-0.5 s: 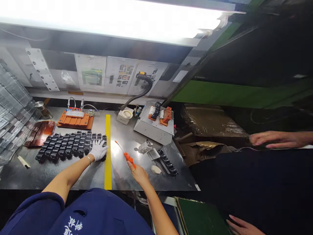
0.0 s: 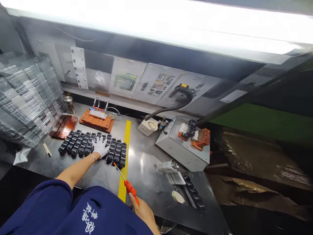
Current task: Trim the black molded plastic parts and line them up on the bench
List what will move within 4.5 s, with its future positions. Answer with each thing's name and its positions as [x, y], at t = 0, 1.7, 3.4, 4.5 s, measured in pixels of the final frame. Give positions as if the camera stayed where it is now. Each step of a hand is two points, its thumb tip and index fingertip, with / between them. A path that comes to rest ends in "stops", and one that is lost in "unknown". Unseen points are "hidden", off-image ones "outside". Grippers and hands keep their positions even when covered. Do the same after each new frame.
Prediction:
orange air blow gun: [130, 189] [134, 207] outside outside
black molded plastic part: [123, 155] [123, 155] outside outside
right hand: [130, 193]/[129, 207] [133, 204]/[134, 229] outside outside

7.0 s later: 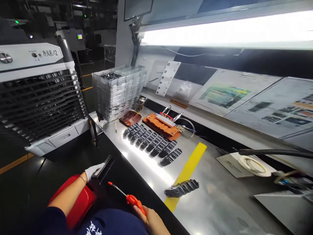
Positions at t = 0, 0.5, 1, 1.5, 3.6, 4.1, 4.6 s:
orange air blow gun: [134, 201] [127, 196] [119, 201] [128, 198] [193, 233] [131, 199] [131, 190]
black molded plastic part: [103, 171] [95, 174] [97, 167] [104, 170] [171, 178] stops
black molded plastic part: [171, 157] [171, 157] [171, 157] [171, 157] [144, 161] [123, 163] [100, 165]
left hand: [106, 164]/[106, 170] [95, 177]/[97, 171] [102, 160]/[102, 159] [109, 167]/[109, 160] [149, 172]/[146, 160] unknown
right hand: [135, 204]/[138, 217] [125, 198]/[127, 211] [116, 202]/[119, 210] [125, 200]/[130, 211] outside [133, 197]/[138, 211] [129, 191]/[129, 203]

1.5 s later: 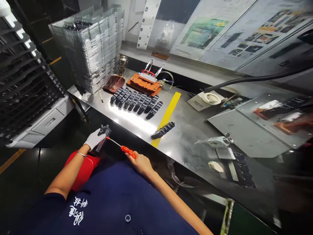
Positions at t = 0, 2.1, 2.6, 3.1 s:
orange air blow gun: [128, 151] [176, 154] [131, 151] [129, 145]
black molded plastic part: [101, 139] [157, 126] stops
black molded plastic part: [155, 110] [134, 120] [117, 128] [97, 136]
left hand: [106, 135]/[104, 129] [140, 127]/[136, 118] unknown
right hand: [126, 153]/[131, 159] [176, 156]/[174, 162] [132, 149]/[137, 157] [127, 146]/[129, 154]

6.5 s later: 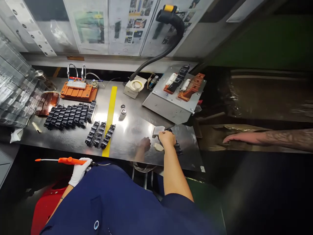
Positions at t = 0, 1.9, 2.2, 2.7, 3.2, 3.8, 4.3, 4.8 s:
orange air blow gun: [69, 161] [27, 173] [49, 155] [78, 159] [111, 163] [78, 187] [58, 182] [60, 188]
black molded plastic part: [91, 112] [91, 112] [91, 112] [91, 112] [92, 111] [59, 172] [40, 181] [40, 178]
small gray rectangular plate: [158, 131] [44, 121] stops
left hand: [92, 160]/[89, 161] [45, 167]/[42, 170] unknown
right hand: [160, 132]/[161, 133] [27, 147]/[33, 145] [43, 165]/[47, 162] unknown

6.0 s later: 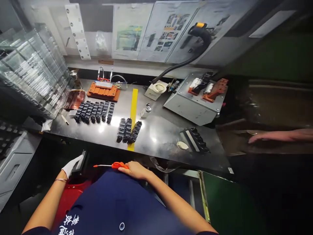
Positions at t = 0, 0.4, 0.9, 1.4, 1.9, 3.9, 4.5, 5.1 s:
orange air blow gun: [119, 166] [150, 152] [146, 154] [123, 162] [100, 170] [141, 157] [134, 155] [108, 177]
black molded plastic part: [80, 163] [116, 126] stops
black molded plastic part: [111, 113] [111, 113] [111, 114] [80, 165] [72, 168] [112, 125] stops
black molded plastic part: [105, 111] [105, 111] [105, 111] [105, 111] [105, 111] [105, 111] [100, 110] [79, 162]
left hand: [84, 154]/[86, 160] [120, 128]/[116, 124] [115, 122]/[112, 113] [79, 157]/[83, 161] [69, 170]/[70, 162] [116, 120]/[113, 120] [104, 114]/[96, 108] [77, 156]/[81, 158]
right hand: [118, 168]/[128, 176] [151, 154]/[145, 158] [147, 156]/[143, 162] unknown

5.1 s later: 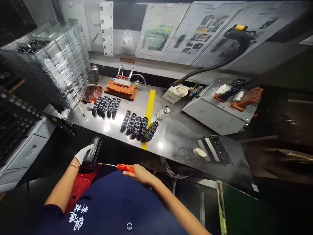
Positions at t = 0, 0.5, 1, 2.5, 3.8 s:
orange air blow gun: [124, 168] [111, 166] [114, 162] [153, 144] [113, 146]
black molded plastic part: [92, 151] [82, 157] [81, 153] hidden [119, 118]
black molded plastic part: [116, 108] [116, 108] [116, 108] [116, 108] [82, 150]
left hand: [93, 145]/[96, 147] [83, 150]/[85, 153] [82, 158]/[82, 152] unknown
right hand: [124, 168]/[130, 172] [109, 166]/[116, 171] [111, 166]/[116, 171] [150, 145]/[147, 148] [109, 151]/[117, 157]

